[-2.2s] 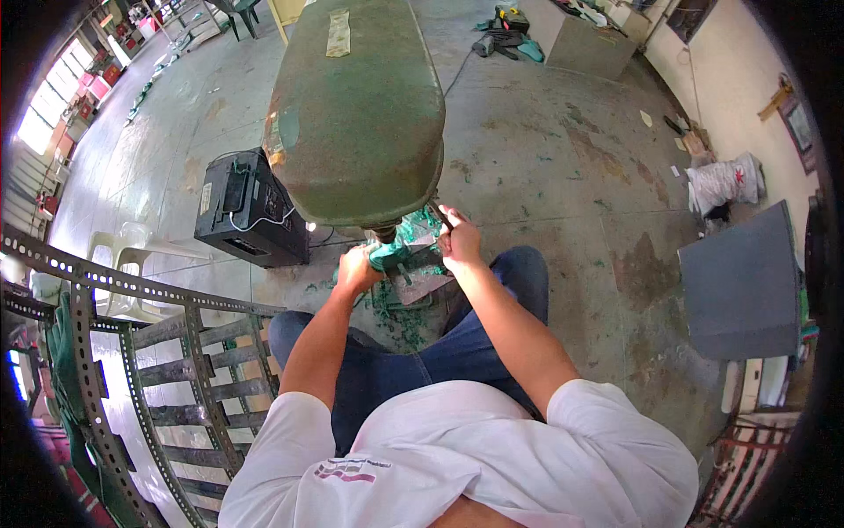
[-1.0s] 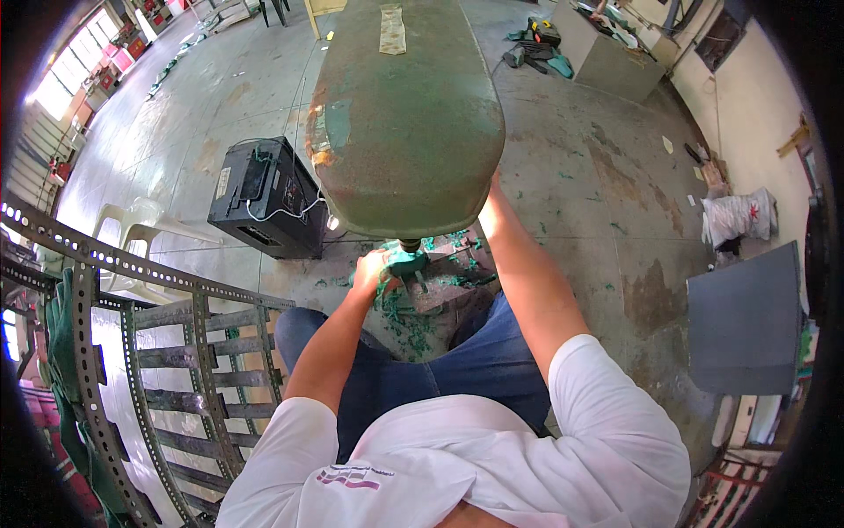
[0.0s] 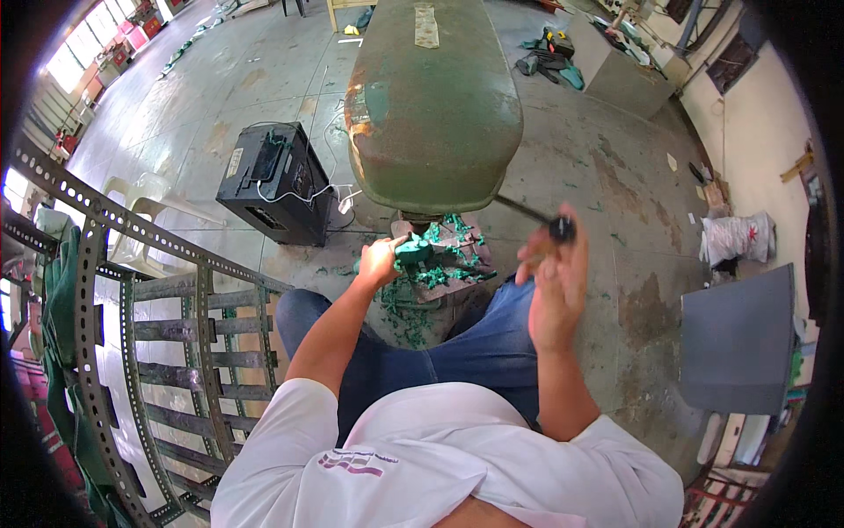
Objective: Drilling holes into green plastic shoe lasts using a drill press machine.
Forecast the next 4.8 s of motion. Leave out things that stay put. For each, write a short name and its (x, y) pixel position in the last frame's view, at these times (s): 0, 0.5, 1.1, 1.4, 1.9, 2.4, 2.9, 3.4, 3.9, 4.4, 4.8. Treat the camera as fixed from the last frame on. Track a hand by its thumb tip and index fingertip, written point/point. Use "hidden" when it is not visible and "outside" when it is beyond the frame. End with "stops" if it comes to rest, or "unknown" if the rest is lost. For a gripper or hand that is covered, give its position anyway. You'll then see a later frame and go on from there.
green plastic shoe last: (407, 251) (388, 328) (260, 306) (68, 389) (59, 386) (62, 402) (62, 402) hidden hidden hidden hidden
green plastic shoe last: hidden hidden (73, 426) (73, 426) (73, 426) (73, 426) (72, 420) hidden (355, 306) (423, 294) (397, 268)
drill press feed lever with black knob: (534, 215) (540, 188) stops
left hand: (398, 276)/(403, 237) (373, 337)/(392, 312) (273, 338)/(213, 303) (98, 415)/(36, 373) (76, 409)/(61, 393) (68, 413)/(64, 432) (96, 457)/(91, 427) unknown
right hand: (557, 251)/(558, 220) (401, 331)/(398, 315) (330, 375)/(297, 314) (354, 327)/(336, 309) (412, 331)/(403, 318) (417, 332)/(408, 319) (418, 330)/(409, 317) (412, 328)/(403, 317) (386, 337)/(386, 291) (431, 286)/(431, 295) (491, 227)/(486, 226)

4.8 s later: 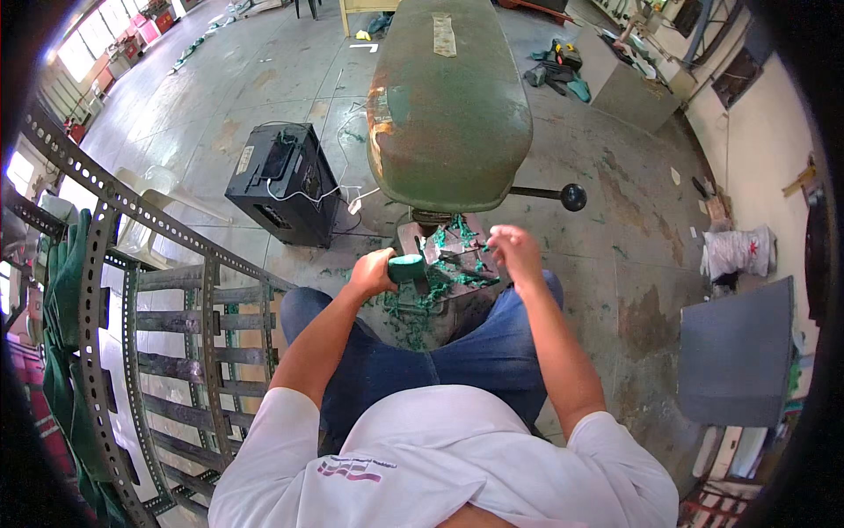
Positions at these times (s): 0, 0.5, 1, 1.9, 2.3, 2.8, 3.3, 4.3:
green plastic shoe last: (401, 271) (411, 261) stops
drill press feed lever with black knob: (547, 194) (546, 194) (529, 205) (522, 222) (519, 230) (515, 231) (513, 236) (495, 249)
left hand: (395, 288)/(396, 260) (403, 279)/(412, 249) stops
right hand: (496, 233)/(491, 232) (552, 162)/(542, 188) (538, 209)/(535, 208) (530, 231)/(522, 218) (527, 243)/(519, 223) (524, 244)/(517, 225) (518, 253)/(513, 229) (502, 271)/(501, 251)

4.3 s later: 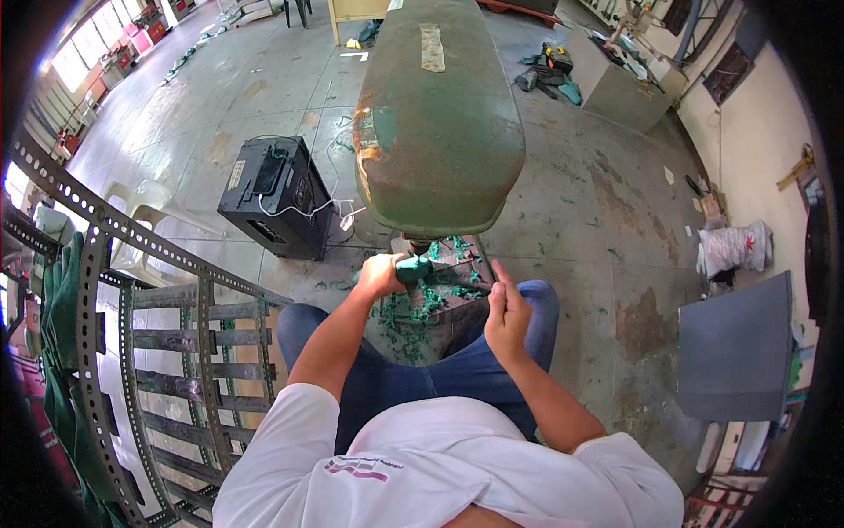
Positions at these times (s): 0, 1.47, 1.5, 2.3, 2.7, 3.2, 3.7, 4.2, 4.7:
green plastic shoe last: (409, 271) (420, 266) (420, 265) (413, 269) (411, 270) (387, 301) (336, 314) (182, 364) hidden
drill press feed lever with black knob: (488, 263) hidden hidden hidden (494, 278) (535, 209) stops
left hand: (400, 291)/(407, 259) (412, 285)/(413, 258) (409, 286)/(409, 260) (397, 293)/(401, 261) (401, 291)/(408, 255) (378, 321)/(389, 291) (328, 334)/(309, 298) (211, 412)/(124, 363) unknown
right hand: (496, 284)/(494, 263) (491, 175)/(485, 169) (488, 171)/(482, 165) (469, 182)/(467, 178) (511, 294)/(506, 293) (477, 279)/(472, 269) (359, 349)/(352, 328) (338, 383)/(300, 345) (374, 354)/(354, 338)

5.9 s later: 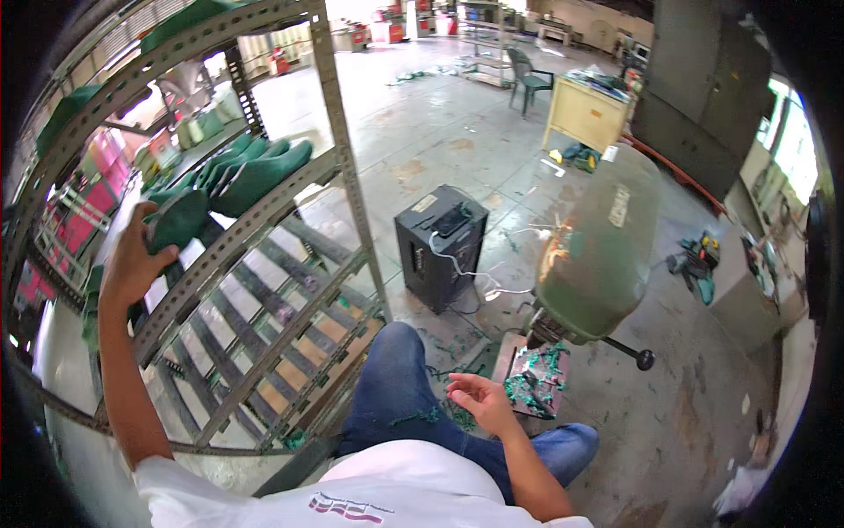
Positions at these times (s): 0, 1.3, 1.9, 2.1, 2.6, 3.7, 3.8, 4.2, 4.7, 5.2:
green plastic shoe last: (177, 220) (493, 377) (502, 363) stops
drill press feed lever with black knob: (628, 351) (628, 351) (627, 351) (625, 349) (612, 355) (599, 365) (599, 366) (595, 369) (589, 374) (575, 379)
left hand: (173, 247)/(150, 210) (473, 382)/(496, 366) (487, 364)/(508, 355) stops
right hand: (456, 394)/(452, 377) (515, 386)/(513, 385) (647, 345)/(634, 354) (634, 354)/(634, 353) (620, 362)/(614, 350) (600, 384)/(599, 366) (597, 386)/(600, 365) (591, 391)/(595, 368) (580, 397)/(589, 373) (569, 399)/(578, 382)

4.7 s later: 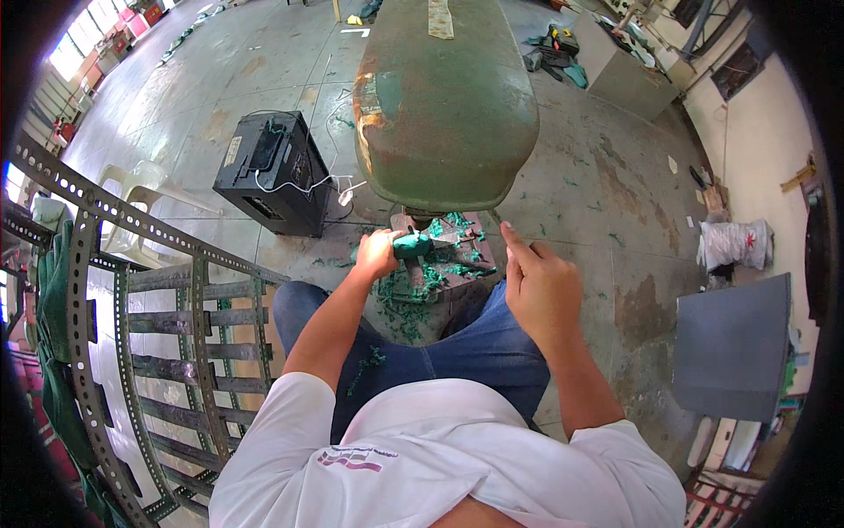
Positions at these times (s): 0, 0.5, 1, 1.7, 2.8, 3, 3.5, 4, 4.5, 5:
green plastic shoe last: (407, 246) (407, 246) (403, 249) (400, 246) (401, 248) (399, 249) (398, 249) (407, 245) (389, 293) (326, 293)
drill press feed lever with black knob: (505, 228) (491, 239) (476, 235) (464, 226) hidden hidden hidden (491, 252) (546, 188) (546, 188)
left hand: (393, 263)/(405, 235) (393, 262)/(404, 235) (393, 262)/(402, 234) (388, 261)/(399, 233) (392, 263)/(397, 238) (391, 264)/(397, 238) (393, 266)/(399, 241) (395, 265)/(404, 233) (374, 306)/(391, 280) (320, 314)/(293, 291)
right hand: (510, 257)/(505, 225) (498, 262)/(497, 239) (490, 243)/(486, 228) (477, 228)/(471, 217) (480, 145)/(476, 140) (481, 139)/(477, 135) (475, 140)/(467, 132) (515, 261)/(506, 266) (453, 280)/(449, 270) (350, 336)/(345, 307)

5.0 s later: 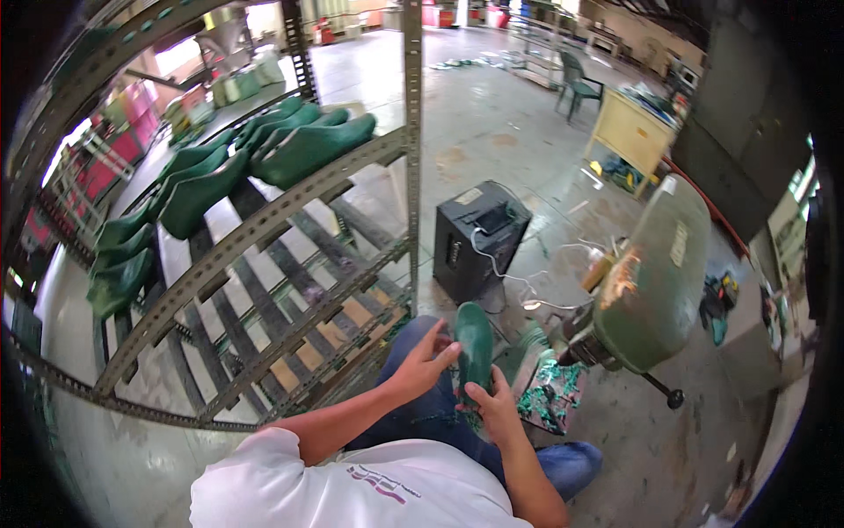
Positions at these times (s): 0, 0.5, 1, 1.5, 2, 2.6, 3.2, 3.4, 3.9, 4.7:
green plastic shoe last: (473, 348) (261, 219) (219, 211) (211, 212) (211, 212) (211, 212) (211, 212) hidden hidden hidden
green plastic shoe last: (121, 249) (121, 249) (121, 249) (121, 249) (126, 247) (133, 201) (486, 384) (504, 401) (509, 374) (523, 371)
left hand: (459, 356)/(451, 327) (265, 276)/(235, 182) (207, 211)/(206, 182) (112, 228)/(114, 211) (128, 252)/(124, 246) (122, 244)/(100, 172) (490, 377)/(478, 359) (486, 415)/(502, 377) (489, 382)/(512, 364) (503, 381)/(526, 363)
right hand: (464, 387)/(470, 368) (468, 391)/(465, 366) (482, 404)/(479, 387) (485, 408)/(483, 392) (482, 412)/(481, 396) (477, 414)/(476, 399) (482, 409)/(500, 394) (510, 408)/(509, 409) (567, 407)/(566, 403) (656, 388)/(655, 383)

